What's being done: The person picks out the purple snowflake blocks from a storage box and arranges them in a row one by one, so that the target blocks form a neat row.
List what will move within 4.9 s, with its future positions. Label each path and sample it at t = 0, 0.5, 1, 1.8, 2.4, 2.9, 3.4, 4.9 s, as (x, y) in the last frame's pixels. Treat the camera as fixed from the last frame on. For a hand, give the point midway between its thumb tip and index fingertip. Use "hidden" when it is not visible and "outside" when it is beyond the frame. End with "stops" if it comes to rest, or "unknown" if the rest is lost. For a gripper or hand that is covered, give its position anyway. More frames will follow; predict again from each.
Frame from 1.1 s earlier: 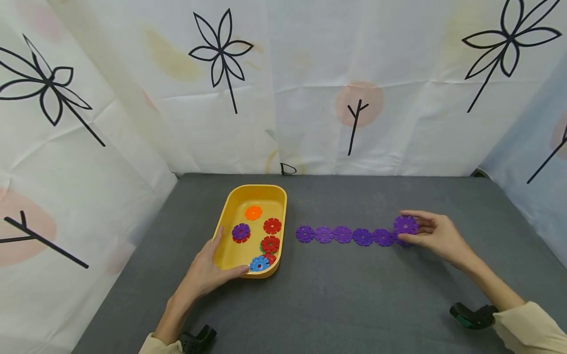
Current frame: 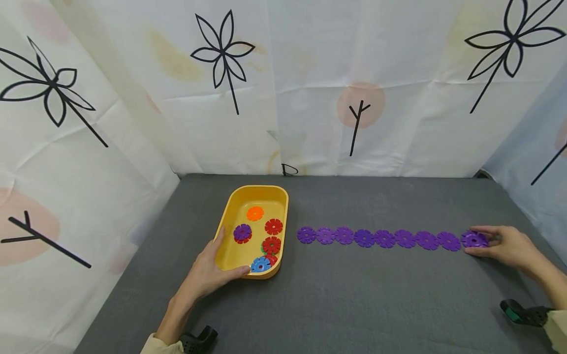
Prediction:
right hand: (472, 241) (473, 239) (423, 214) (317, 200) (252, 196) (238, 196) (238, 216) (236, 229)

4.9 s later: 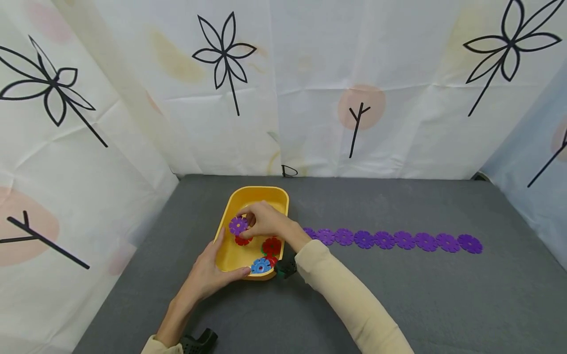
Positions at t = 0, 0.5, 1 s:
purple snowflake block: (238, 226) (254, 227) (311, 218)
right hand: (236, 229) (252, 230) (310, 222)

